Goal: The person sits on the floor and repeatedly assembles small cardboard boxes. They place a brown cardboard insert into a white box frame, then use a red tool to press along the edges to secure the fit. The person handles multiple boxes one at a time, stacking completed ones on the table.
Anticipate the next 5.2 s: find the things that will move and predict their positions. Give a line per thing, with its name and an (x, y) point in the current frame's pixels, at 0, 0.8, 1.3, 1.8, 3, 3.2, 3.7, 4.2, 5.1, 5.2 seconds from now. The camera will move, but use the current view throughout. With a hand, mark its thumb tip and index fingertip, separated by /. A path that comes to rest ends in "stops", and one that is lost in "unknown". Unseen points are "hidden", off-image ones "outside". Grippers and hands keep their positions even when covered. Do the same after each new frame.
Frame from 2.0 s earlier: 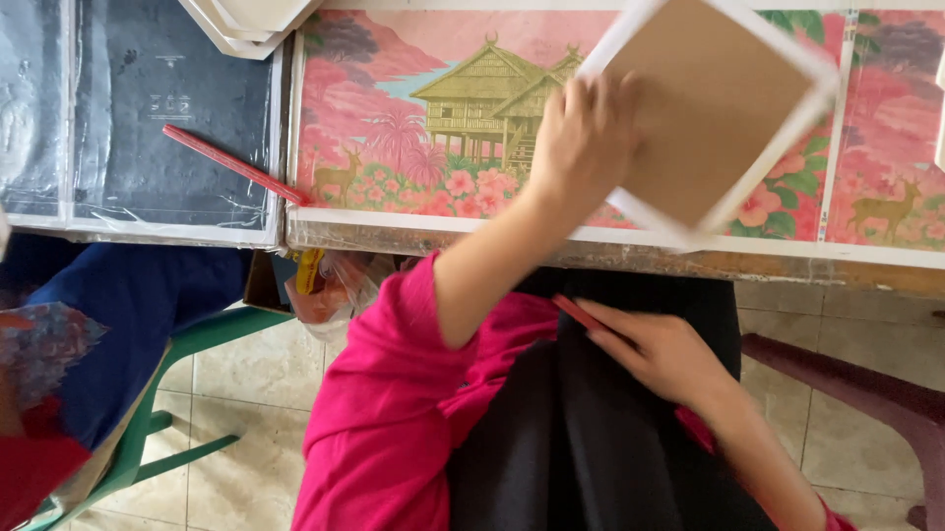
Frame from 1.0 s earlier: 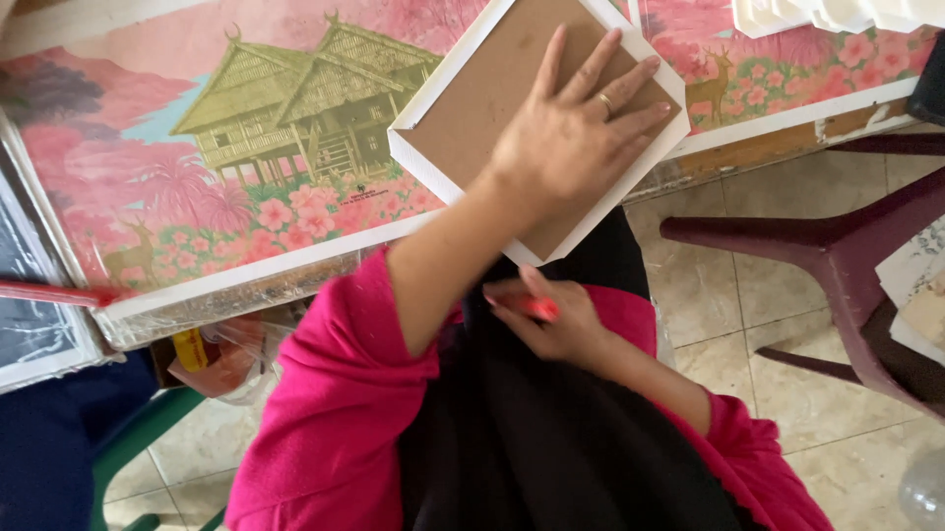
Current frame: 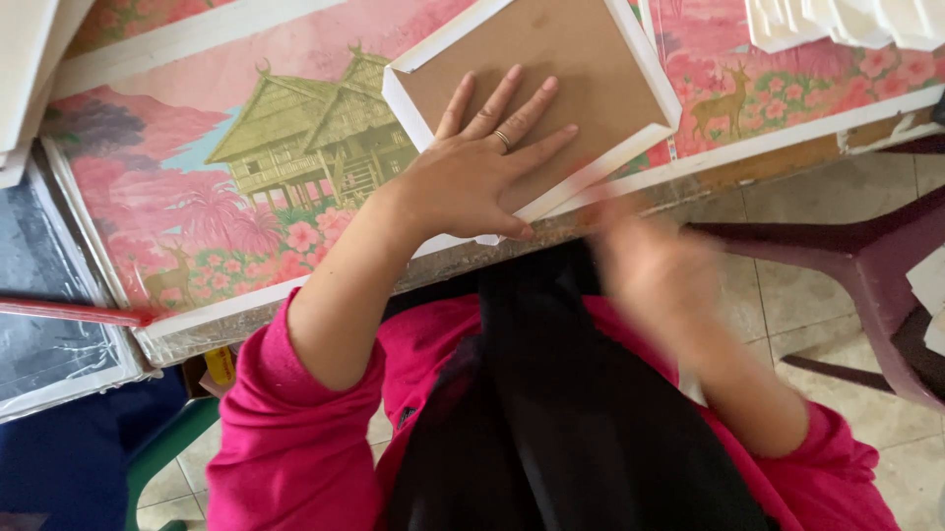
red creasing tool: (591, 189) (542, 300) (782, 180) hidden (759, 164) (747, 171) (792, 205) (749, 218) (685, 141) (687, 144)
white-edged cardboard panel: (532, 103) (463, 62) (532, 177) (834, 3) outside outside outside hidden hidden hidden
white-edged cardboard panel: (21, 52) (21, 52) (21, 52) (21, 52) (240, 26) (292, 20) (513, 106) (587, 159) (529, 108) (534, 104)
left hand: (535, 238)/(577, 130) (382, 213)/(380, 193) (374, 223)/(385, 217) (346, 204)/(357, 182) outside (94, 108)/(101, 117) (605, 214)/(581, 154) (684, 225)/(729, 168) (572, 205)/(621, 130) (564, 226)/(613, 137)
right hand: (622, 220)/(610, 176) (543, 324)/(553, 313) (724, 207)/(725, 197) outside (722, 174)/(726, 185) (714, 188)/(720, 176) (761, 217)/(765, 196) (688, 217)/(738, 194) (680, 199)/(681, 152) (691, 179)/(706, 139)

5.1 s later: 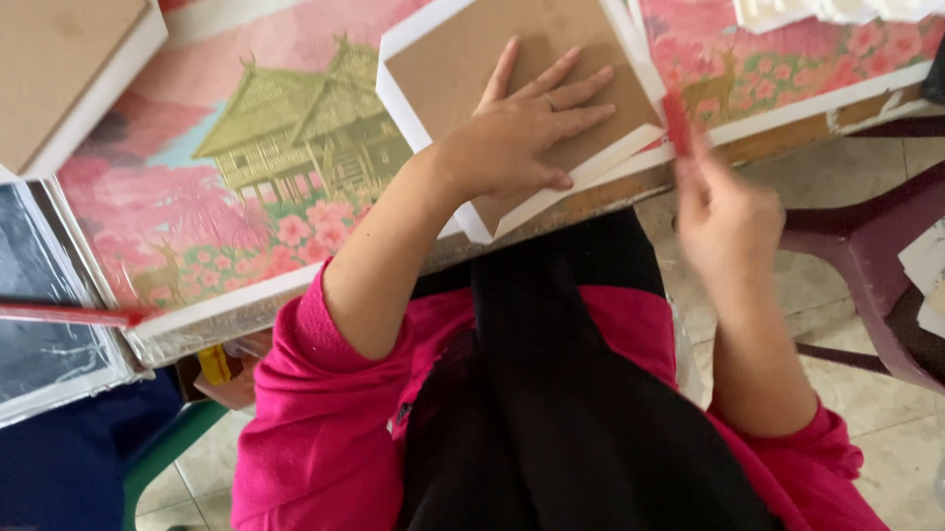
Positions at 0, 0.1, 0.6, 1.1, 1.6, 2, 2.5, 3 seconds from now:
red creasing tool: (676, 125) (678, 128) (649, 139) (606, 241) (679, 206) (580, 294) (730, 150) (628, 175)
white-edged cardboard panel: (520, 96) (525, 91) (527, 84) (492, 73) (543, 176) (534, 136) (514, 109) (512, 107)
left hand: (565, 192)/(612, 115) (557, 214)/(604, 123) (501, 177)/(557, 132) (526, 181)/(515, 152) (636, 222)/(688, 174) (634, 176)/(673, 119) (596, 200)/(635, 150) (546, 233)/(587, 116)
right hand: (672, 184)/(672, 137) (683, 164)/(696, 123) (642, 194)/(632, 139) (609, 265)/(602, 254) (618, 243)/(637, 206) (529, 293)/(552, 257) (718, 202)/(719, 155) (637, 217)/(638, 175)

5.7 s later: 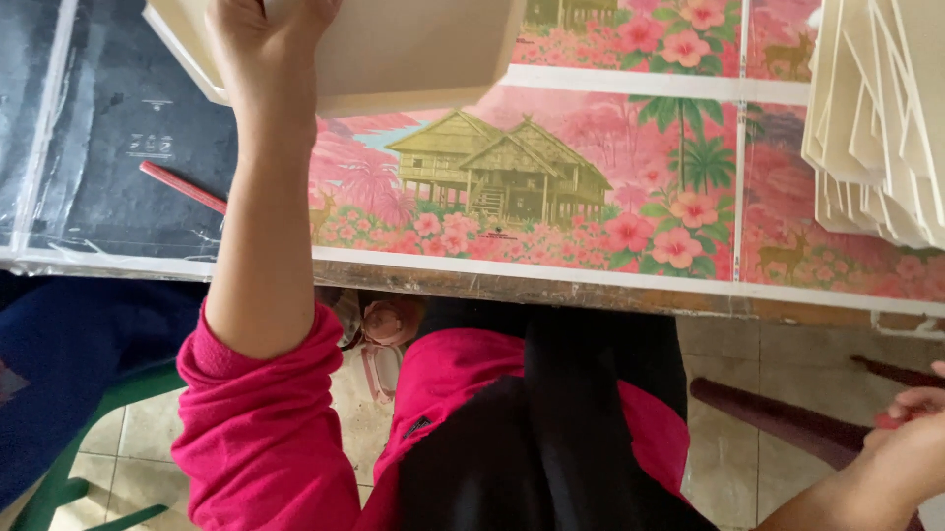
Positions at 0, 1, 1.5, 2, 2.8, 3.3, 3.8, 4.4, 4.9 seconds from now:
red creasing tool: (887, 420) (777, 364) (819, 341) (746, 277) (718, 258) (623, 349) (807, 347) (707, 362) (835, 290)
white-edged cardboard panel: (399, 41) (662, 268) (636, 242) (638, 196) (645, 200) (613, 193) (685, 277) (654, 248) (655, 200)
left hand: outside/(274, 31) (725, 319)/(767, 300) (707, 333)/(728, 294) (679, 270)/(718, 243) (603, 266)/(654, 217) (616, 251)/(610, 213) (751, 350)/(790, 325) (733, 292)/(765, 260) (701, 289)/(737, 247)
right hand: (937, 393)/(921, 378) (698, 338)/(773, 332) (805, 369)/(799, 354) (727, 322)/(745, 285) (707, 306)/(715, 271) (626, 373)/(623, 365) (725, 342)/(761, 333) (636, 346)/(683, 327) (809, 331)/(833, 302)

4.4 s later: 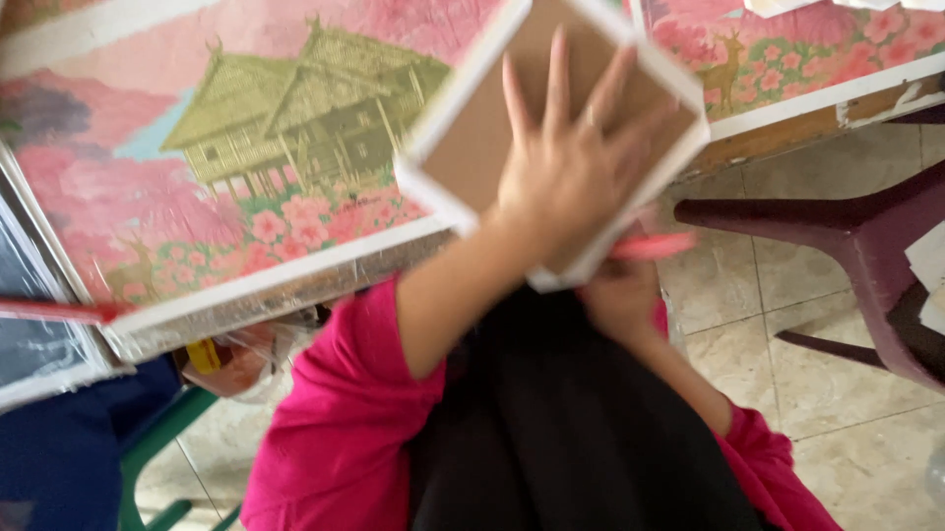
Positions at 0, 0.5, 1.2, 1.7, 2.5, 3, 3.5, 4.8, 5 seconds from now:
red creasing tool: (650, 246) (778, 116) (532, 209) (618, 202) (870, 182) (841, 178) (824, 176) (575, 178) (557, 167)
white-edged cardboard panel: (549, 136) (530, 69) (525, 61) (527, 61) (532, 244) outside outside stops
white-edged cardboard panel: hidden hidden hidden hidden hidden hidden hidden (279, 171) (456, 245)
white-edged cardboard panel: hidden outside outside outside outside outside outside (135, 114) (336, 148)
left hand: (652, 164)/(684, 103) (614, 173)/(646, 98) (522, 216)/(569, 90) (585, 207)/(598, 132) (395, 238)/(410, 215) (362, 230)/(376, 217) (18, 57)/outside (174, 214)/(193, 194) (365, 271)/(370, 271)
right hand: (569, 255)/(616, 213) (754, 180)/(778, 132) (586, 239)/(587, 190) (485, 317)/(478, 298) (746, 227)/(761, 216) (927, 169)/outside (785, 167)/(771, 174) (541, 204)/(537, 175) (495, 204)/(508, 189)

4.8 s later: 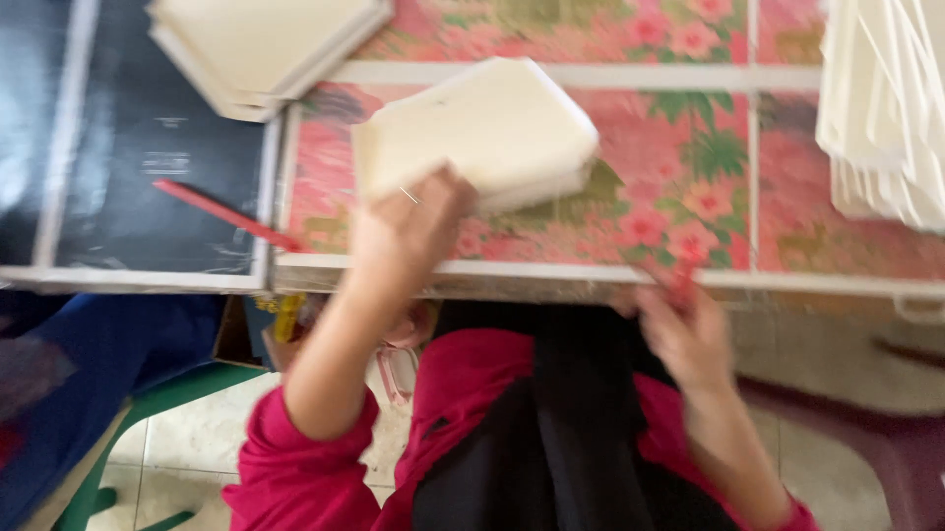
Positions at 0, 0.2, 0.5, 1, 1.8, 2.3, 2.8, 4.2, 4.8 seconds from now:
red creasing tool: (684, 280) (676, 266) (729, 281) (823, 306) (818, 345) (818, 349) (653, 416) (614, 310) (643, 364)
white-edged cardboard panel: (517, 192) (595, 289) (607, 220) (671, 266) (695, 146) (677, 261) (670, 219) (682, 202) (715, 246)
white-edged cardboard panel: (472, 130) (549, 192) (451, 125) (290, 80) stops
left hand: (441, 192)/(454, 186) (551, 272)/(549, 275) (354, 187)/(363, 183) (557, 276)/(574, 218) (603, 232)/(614, 227) (734, 328)/(775, 323) (754, 328)/(769, 257) (646, 181)/(662, 140) (768, 308)/(805, 277)
right hand: (651, 290)/(651, 271) (617, 277)/(630, 271) (678, 288)/(695, 283) (784, 314)/(789, 322) (794, 357)/(794, 337) (737, 329)/(802, 324) (634, 401)/(638, 391) (624, 342)/(617, 304) (687, 345)/(675, 333)

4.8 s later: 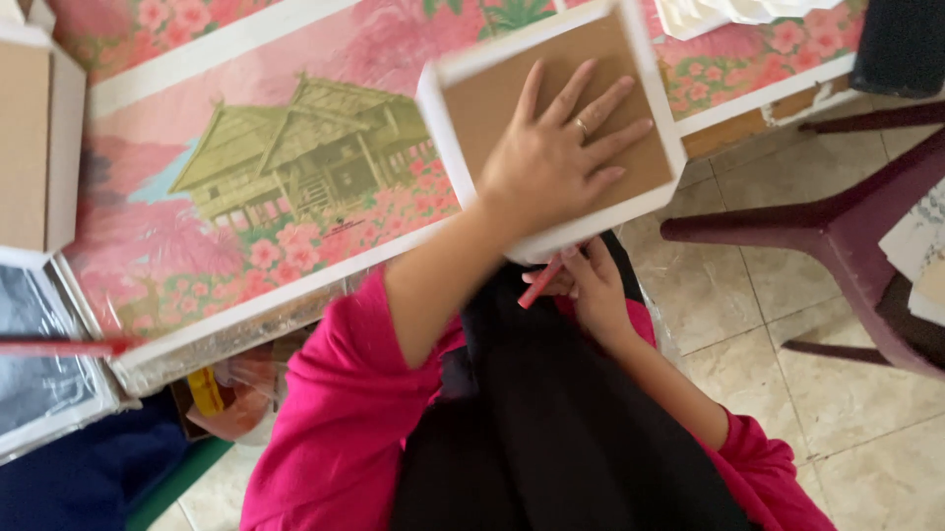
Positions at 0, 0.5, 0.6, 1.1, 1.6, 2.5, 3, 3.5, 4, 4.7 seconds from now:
red creasing tool: (540, 280) (645, 230) (550, 288) (631, 159) (632, 146) (524, 292) (625, 186) (889, 68) (815, 163) (744, 147)
white-edged cardboard panel: (551, 130) (546, 157) (533, 127) (508, 91) (503, 93) (464, 67) (440, 107) outside outside outside
white-edged cardboard panel: (27, 145) (27, 145) (27, 145) (27, 145) (27, 145) (27, 145) (27, 145) (27, 145) outside outside
left hand: (625, 175)/(650, 123) (623, 169)/(660, 125) (618, 136)/(645, 101) (571, 156)/(622, 121) (506, 219)/(550, 110) (426, 197)/(434, 159) (362, 207)/(351, 186) (447, 280)/(461, 271) (51, 209)/(14, 165) outside
right hand: (571, 244)/(562, 233) (585, 236)/(627, 191) (524, 290)/(549, 238) (635, 206)/(642, 165) (621, 191)/(619, 141) (517, 327)/(516, 302) (603, 204)/(592, 188) (889, 64)/outside (758, 157)/(745, 167) (724, 160)/(726, 161)

